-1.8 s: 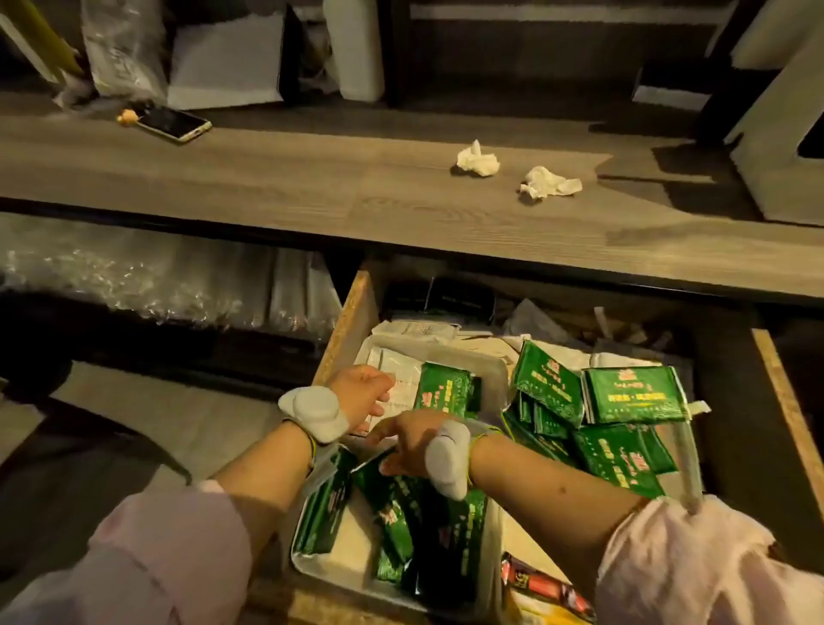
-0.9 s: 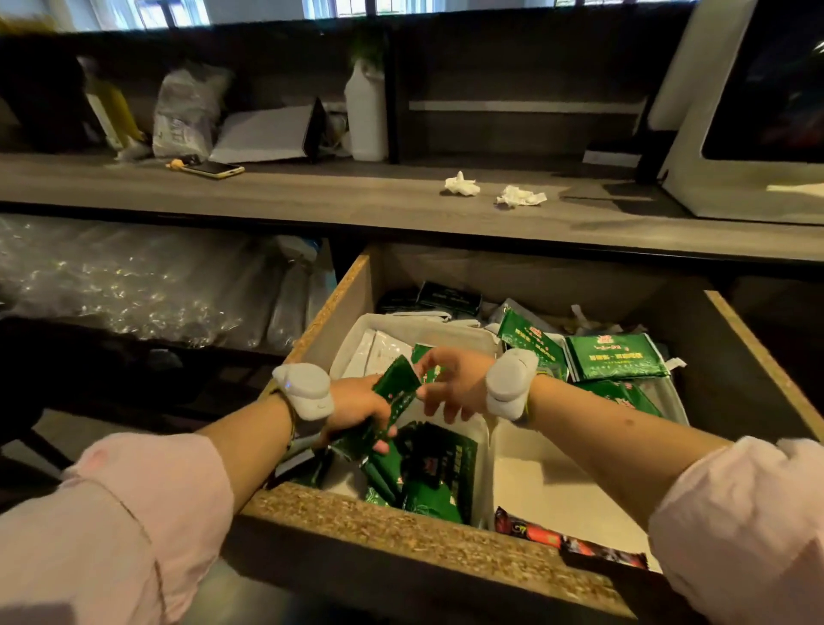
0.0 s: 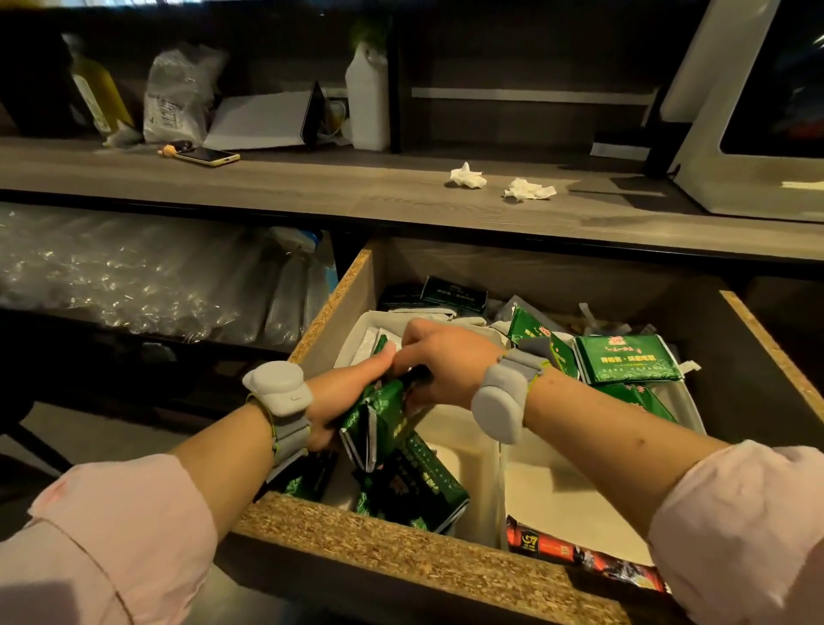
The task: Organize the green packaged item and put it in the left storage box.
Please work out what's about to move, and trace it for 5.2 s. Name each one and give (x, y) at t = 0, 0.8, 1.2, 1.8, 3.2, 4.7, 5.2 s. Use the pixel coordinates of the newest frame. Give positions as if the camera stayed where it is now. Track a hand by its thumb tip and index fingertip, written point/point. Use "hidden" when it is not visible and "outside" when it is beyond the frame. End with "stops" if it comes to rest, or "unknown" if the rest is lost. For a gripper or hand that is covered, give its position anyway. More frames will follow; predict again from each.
green packet bunch: (373, 419) (361, 394) (358, 389) (374, 404) (377, 465) (365, 484) (365, 484)
green packet: (391, 410) (371, 375) (367, 383) hidden hidden hidden hidden
green packet: (422, 485) (387, 469) (433, 439) (406, 395) hidden hidden hidden
green packet bunch: (440, 365) (440, 365) (440, 365) (440, 365) (440, 365) (440, 378) (437, 344)
left hand: (403, 343)/(414, 395) (406, 386)/(381, 366) (401, 370)/(389, 363) (401, 373)/(409, 398) (402, 444)/(384, 461) unknown
right hand: (401, 398)/(380, 369) (392, 502)/(408, 451) (410, 441)/(421, 451) (398, 351)/(356, 387) (415, 440)/(421, 460) (462, 355)/(461, 359) (443, 340)/(438, 347)

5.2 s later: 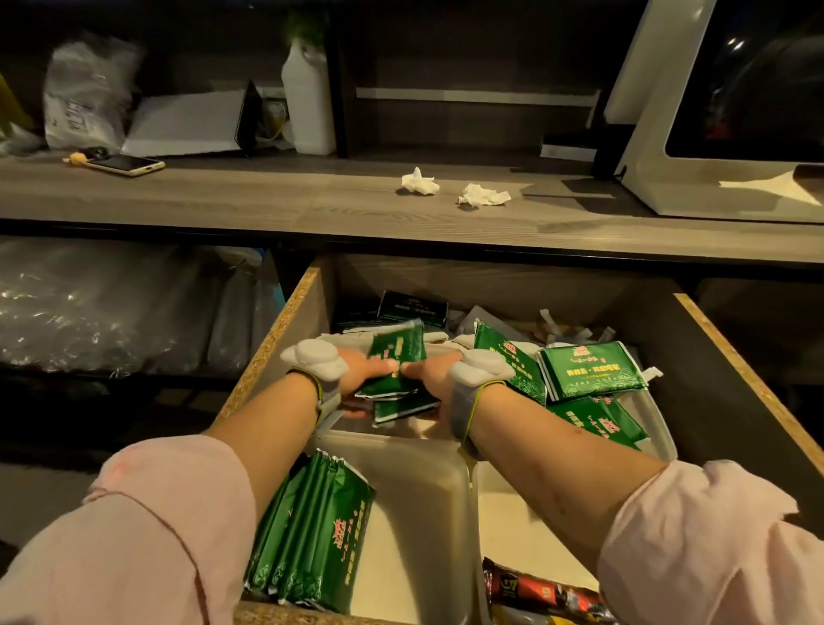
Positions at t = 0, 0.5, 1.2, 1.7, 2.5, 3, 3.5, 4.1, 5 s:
green packet bunch: (397, 366) (411, 344) (433, 355) (424, 356) (420, 362) (420, 366) (415, 357) (397, 477) (374, 538)
green packet: (512, 360) (512, 360) (512, 360) (498, 346) (435, 359) (435, 362) hidden hidden hidden
green packet: hidden hidden hidden hidden (509, 390) (506, 393) (478, 333) (413, 477) (397, 542)
left hand: (397, 361)/(387, 381) (366, 357)/(367, 356) (443, 321)/(455, 362) (443, 335)/(434, 356) (446, 339)/(440, 355) (447, 342)/(438, 360) (446, 339)/(435, 340) (441, 465)/(434, 456) (378, 495)/(356, 504)
right hand: (402, 366)/(397, 372) (430, 335)/(433, 344) (529, 344)/(522, 318) (495, 354)/(503, 325) (515, 349)/(522, 352) (508, 380)/(491, 362) (475, 301)/(494, 306) (376, 398)/(369, 381) (402, 469)/(378, 453)

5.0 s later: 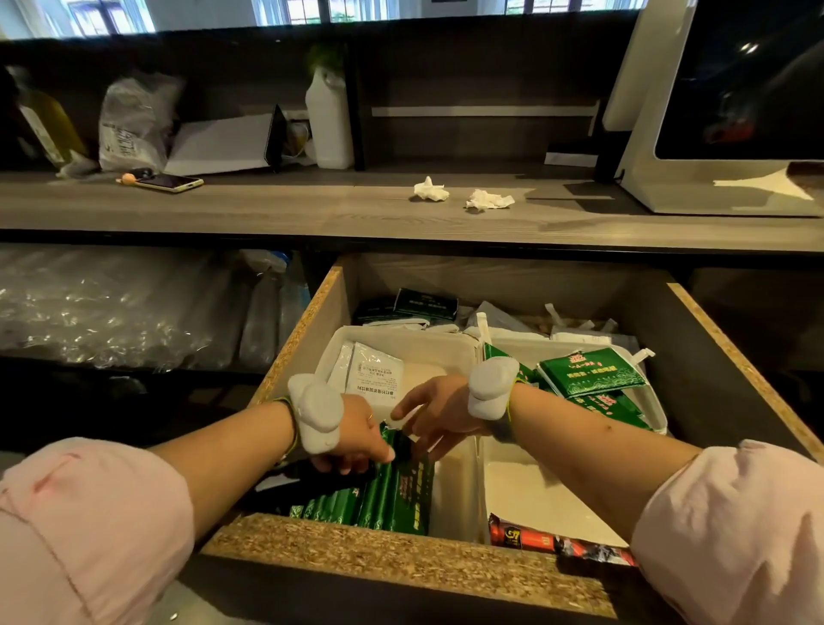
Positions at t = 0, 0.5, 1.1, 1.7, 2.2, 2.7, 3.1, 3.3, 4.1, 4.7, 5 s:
green packet bunch: (393, 490) (397, 510) (393, 498) stops
green packet bunch: (591, 372) (591, 372) (563, 385) (521, 355) (495, 353) (481, 368) (478, 368) (478, 368) (458, 358) (446, 401) (432, 481)
green packet: hidden hidden hidden (590, 396) (590, 396) (569, 396) (561, 394) (532, 362) (470, 351) hidden hidden
green packet: hidden hidden hidden hidden hidden (516, 369) (516, 369) (515, 370) (513, 373) (464, 393) (451, 485)
left hand: (396, 454)/(377, 460) (426, 465)/(419, 468) (519, 397)/(526, 376) (496, 341)/(498, 327) (512, 298)/(469, 307) (495, 334)/(495, 351) (491, 333)/(489, 349) (490, 330)/(489, 350) (474, 323)/(467, 340) (473, 339)/(471, 365) (475, 411)/(461, 445)
right hand: (417, 435)/(396, 423) (518, 349)/(507, 349) (570, 374)/(561, 354) (497, 313)/(500, 334) (489, 354)/(478, 350) (558, 399)/(567, 388) (544, 408)/(576, 406) (521, 345)/(532, 349) (509, 370)/(511, 356) (459, 353)/(454, 370) (460, 438)/(449, 455)

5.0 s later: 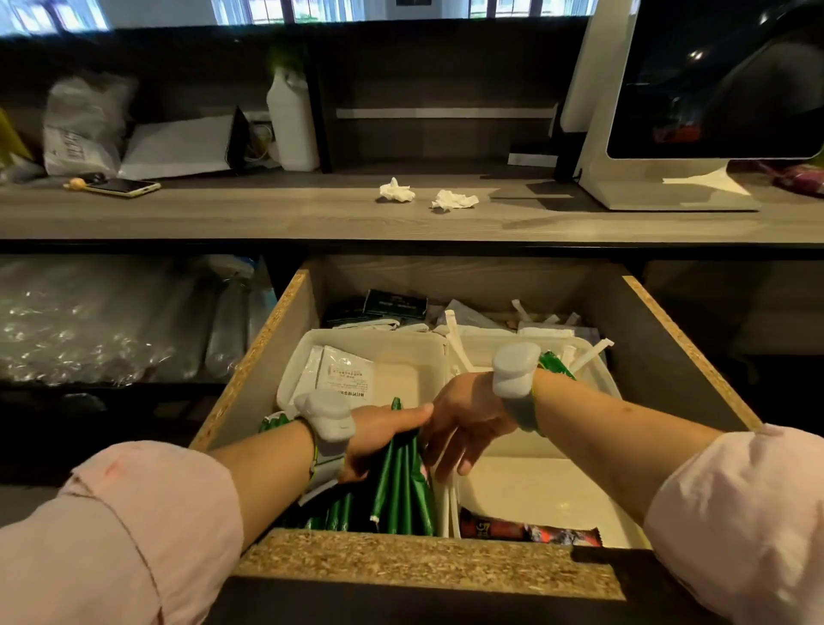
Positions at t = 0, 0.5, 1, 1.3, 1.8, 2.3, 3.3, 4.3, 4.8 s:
green packet bunch: (403, 479) (397, 489) (401, 496) (401, 496) (401, 496) (401, 496) (401, 496) (401, 496) hidden
green packet bunch: (555, 366) (555, 366) (546, 387) (538, 379) (477, 359) (355, 353) (341, 350) (446, 386) (424, 451)
green packet: (395, 305) (395, 305) (395, 305) (395, 305) (395, 305) (385, 302) (360, 281) (458, 386) (436, 450)
left hand: (442, 407)/(432, 442) (386, 456)/(402, 431) (463, 362)/(467, 363) (483, 367)/(492, 366) (481, 309)/(470, 333) (380, 322)/(375, 349) (349, 297)/(363, 324) (413, 445)/(422, 457) unknown
right hand: (429, 434)/(419, 452) (425, 452)/(420, 469) (514, 357)/(520, 353) (542, 378)/(548, 366) (446, 362)/(446, 345) (411, 294)/(394, 300) (371, 274)/(363, 268) (432, 382)/(435, 396) (412, 448)/(412, 452)

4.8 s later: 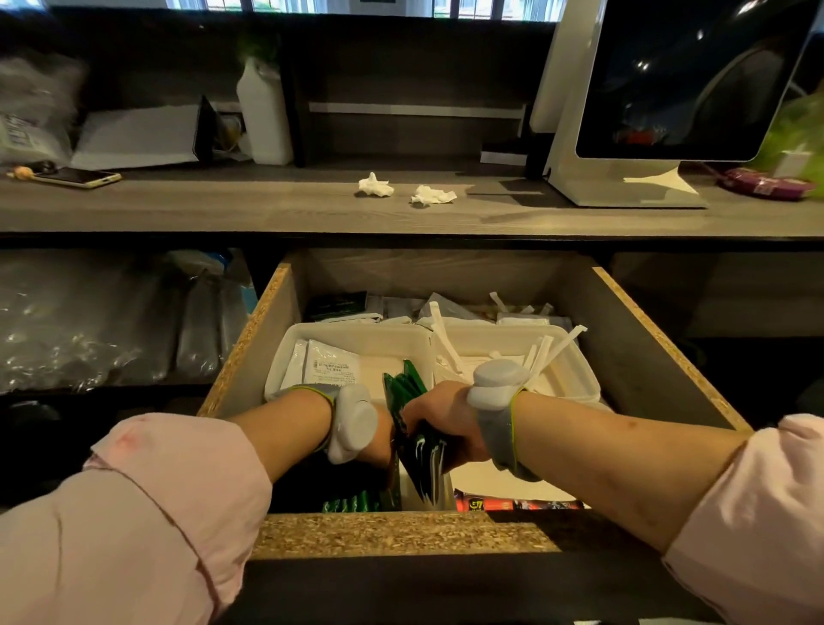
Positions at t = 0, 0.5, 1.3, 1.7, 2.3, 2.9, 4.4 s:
green packet bunch: (418, 436) (404, 455) (394, 492) stops
green packet: (335, 305) (335, 305) (335, 305) hidden hidden (371, 279) (431, 426)
right hand: (409, 432)/(407, 437) (388, 431)/(410, 449) (407, 335)/(403, 350) (415, 306)/(407, 319) (425, 318)/(416, 330) (428, 320)/(418, 318) (436, 422)/(433, 424)

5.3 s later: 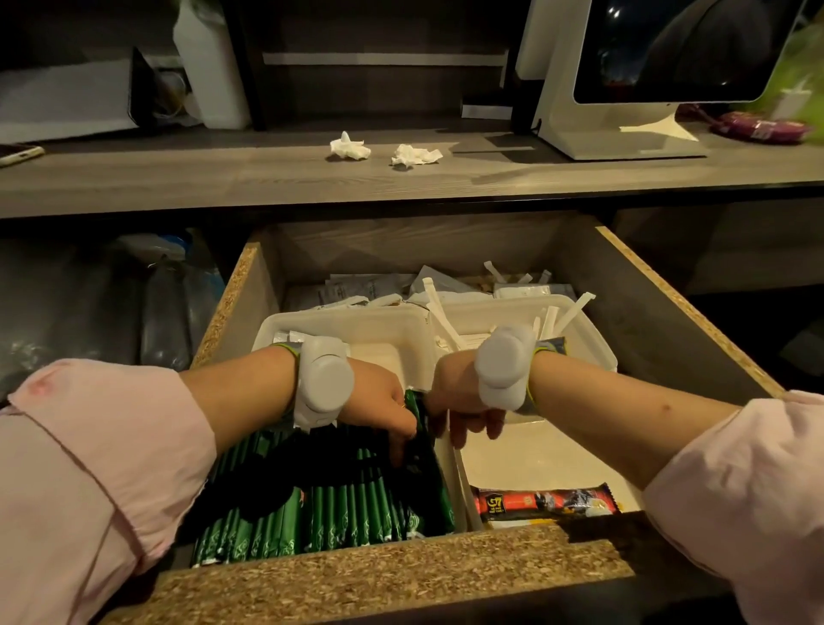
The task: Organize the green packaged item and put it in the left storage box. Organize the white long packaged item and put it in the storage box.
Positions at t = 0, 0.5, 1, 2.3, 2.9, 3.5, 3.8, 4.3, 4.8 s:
white paper-wrapped straws: (554, 325) (554, 325) (554, 325) (535, 323) (561, 325) (508, 331) (514, 342) (504, 358) (504, 359)
left hand: (414, 426)/(379, 421) (405, 442)/(394, 444) (393, 375)/(406, 389) (515, 359)/(497, 364) (526, 329)/(525, 337) (529, 338)/(527, 316) (514, 351)/(525, 341) (474, 345)/(491, 336) (482, 345)/(495, 352)
right hand: (426, 409)/(442, 433) (415, 400)/(438, 427) (414, 405)/(444, 418) (522, 288)/(535, 308) (557, 298)/(570, 307) (542, 322)/(530, 335) (557, 302)/(554, 306) (540, 347)/(549, 353) (524, 336)/(538, 336)

